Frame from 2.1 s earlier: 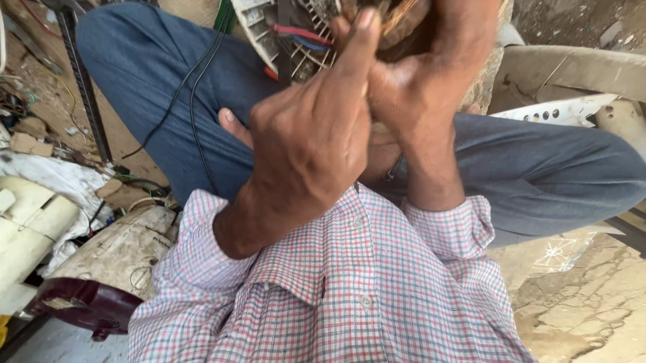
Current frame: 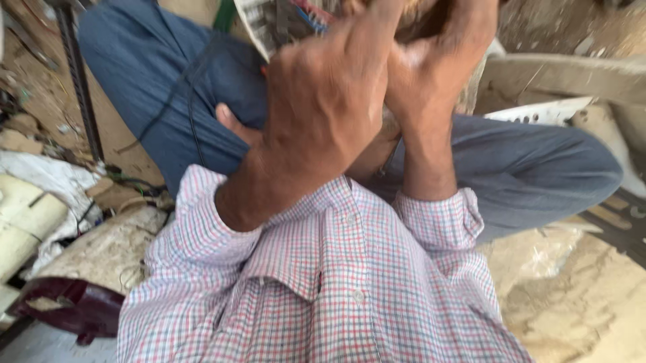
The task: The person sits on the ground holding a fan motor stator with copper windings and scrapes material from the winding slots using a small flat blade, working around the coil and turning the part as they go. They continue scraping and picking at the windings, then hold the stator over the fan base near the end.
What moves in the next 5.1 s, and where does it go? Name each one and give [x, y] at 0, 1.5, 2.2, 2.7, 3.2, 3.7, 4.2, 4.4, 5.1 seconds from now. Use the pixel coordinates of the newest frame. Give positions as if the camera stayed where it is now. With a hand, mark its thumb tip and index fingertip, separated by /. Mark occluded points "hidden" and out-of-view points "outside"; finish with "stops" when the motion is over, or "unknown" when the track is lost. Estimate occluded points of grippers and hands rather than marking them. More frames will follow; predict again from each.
motor stator with copper windings: [416, 15] [399, 64] [385, 65] [388, 57] [385, 60] [379, 59] [391, 57] stops
left hand: [378, 63]/outside [266, 85]/[272, 27] [377, 127]/[371, 105] [381, 126]/[372, 103] [376, 122]/[374, 104] [375, 115]/[378, 87] [356, 86]/[376, 68] [354, 72]/[374, 55] [364, 78]/[377, 62]
right hand: [362, 3]/outside [356, 133]/[456, 28] [387, 128]/[437, 63] [377, 122]/[395, 106] [368, 118]/[389, 112] [373, 110]/[382, 105] [368, 95]/[384, 92] [363, 99]/[383, 95] [363, 98]/[389, 89]

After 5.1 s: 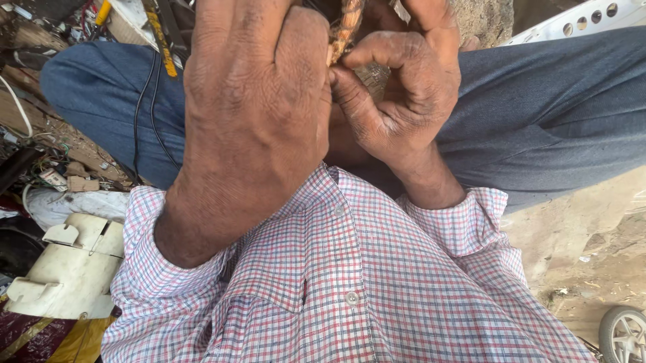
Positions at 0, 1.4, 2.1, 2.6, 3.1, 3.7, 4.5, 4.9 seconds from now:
motor stator with copper windings: [333, 18] [362, 27] [361, 22] [342, 23] [340, 22] [346, 20] [348, 23] outside
left hand: [302, 62]/[305, 40] [316, 69]/[300, 40] [314, 109]/[294, 63] [323, 74]/[327, 21] [335, 118]/[321, 74] [308, 64]/[300, 57] [319, 42]/[298, 43] [313, 35]/[289, 46]
right hand: [328, 75]/[355, 56] [327, 64]/[366, 1] [333, 77]/[374, 2] [322, 69]/outside [324, 63]/outside [322, 64]/outside [334, 62]/outside [342, 42]/[353, 16]

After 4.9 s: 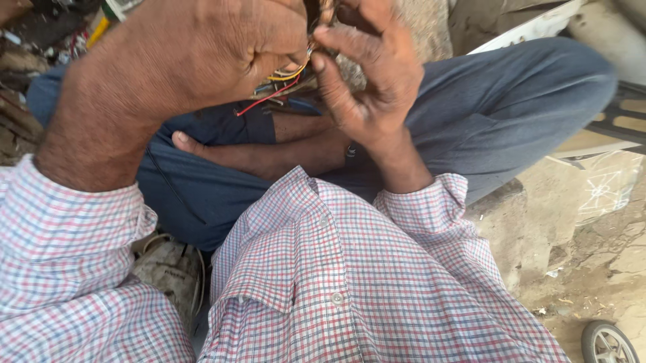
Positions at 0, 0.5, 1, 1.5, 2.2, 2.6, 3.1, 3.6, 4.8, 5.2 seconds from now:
motor stator with copper windings: [323, 16] outside outside outside [294, 1] [284, 11] [274, 20] [273, 19] [284, 39] [284, 39]
small flat metal blade: hidden hidden [179, 36] [179, 36] [140, 28] [288, 84] [295, 63] [275, 52] [235, 68] [235, 68]
left hand: [294, 43]/[273, 54] outside unknown
right hand: [318, 55]/[327, 30] [349, 36]/[352, 17] [375, 19]/outside [339, 20]/outside [282, 58]/outside [274, 78]/outside [265, 90]/outside [256, 78]/outside [276, 100]/outside [269, 90]/outside

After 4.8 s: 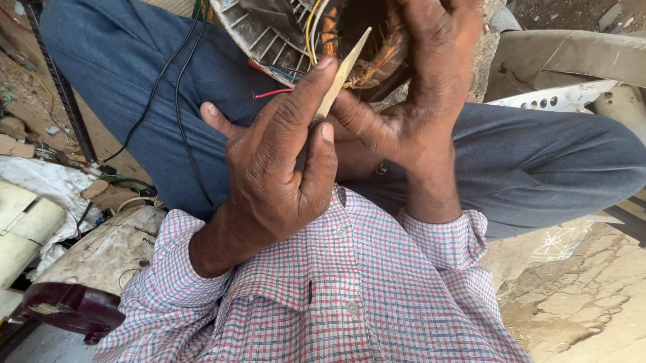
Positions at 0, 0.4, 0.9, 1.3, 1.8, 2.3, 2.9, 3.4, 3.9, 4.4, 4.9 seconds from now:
motor stator with copper windings: [363, 42] [363, 43] [362, 44] [361, 35] [373, 20] [383, 21] [393, 18] [395, 34] [381, 7] [380, 27] [397, 40]
small flat metal blade: [342, 75] [343, 75] [358, 60] [360, 42] [372, 54] [381, 49] [361, 46] [395, 52] [432, 120] [416, 72] [401, 25]
left hand: [323, 129]/[320, 69] [321, 131]/[316, 74] [326, 126]/[325, 71] [319, 120]/[325, 60] [316, 106]/[329, 59] [335, 107]/[343, 58] [329, 109]/[324, 63] [366, 74]/outside [374, 88]/[426, 21] unknown
right hand: [330, 99]/outside [325, 87]/outside [322, 97]/outside [318, 89]/outside [331, 71]/outside [339, 77]/outside [347, 68]/outside [344, 74]/outside [357, 63]/outside [340, 75]/outside [350, 95]/outside

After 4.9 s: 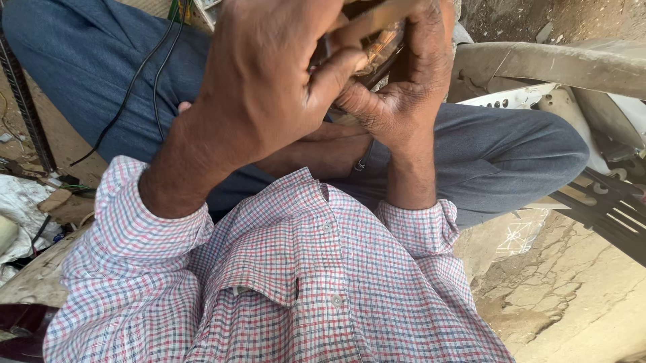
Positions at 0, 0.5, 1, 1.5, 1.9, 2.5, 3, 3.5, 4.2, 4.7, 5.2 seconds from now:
motor stator with copper windings: [368, 42] [359, 32] [362, 26] [368, 26] [362, 27] [369, 29] [365, 34] [362, 37] [348, 40] [346, 36] [353, 30]
small flat metal blade: [376, 20] [357, 49] [342, 74] [341, 73] [341, 46] [348, 54] [355, 61] [355, 54] [354, 44] [347, 45] hidden
left hand: [346, 58]/[341, 3] [311, 30]/[309, 13] [303, 89]/[322, 55] [313, 93]/[331, 54] [307, 64]/[325, 25] [325, 88]/[335, 46] [337, 87]/[345, 49] [344, 88]/[357, 42] [333, 88]/[337, 39] [331, 72]/[334, 21] [332, 85]/[339, 27]
right hand: [327, 94]/outside [323, 81]/outside [327, 81]/outside [332, 81]/outside [327, 81]/outside [334, 84]/outside [330, 90]/outside [329, 90]/outside [315, 69]/outside [314, 52]/outside [323, 56]/outside

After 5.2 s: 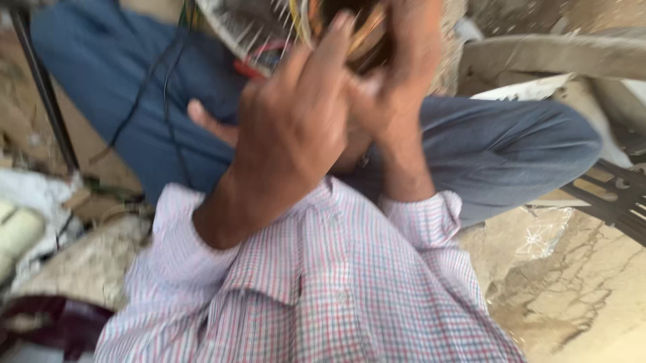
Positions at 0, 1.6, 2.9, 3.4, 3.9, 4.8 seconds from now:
motor stator with copper windings: [353, 25] [369, 37] [369, 43] [375, 41] [381, 44] [379, 48]
small flat metal blade: hidden hidden hidden [331, 69] [339, 106] hidden
right hand: [325, 52]/outside [317, 72]/outside [315, 75]/outside [316, 82]/outside [322, 78]/outside [327, 77]/[378, 23]

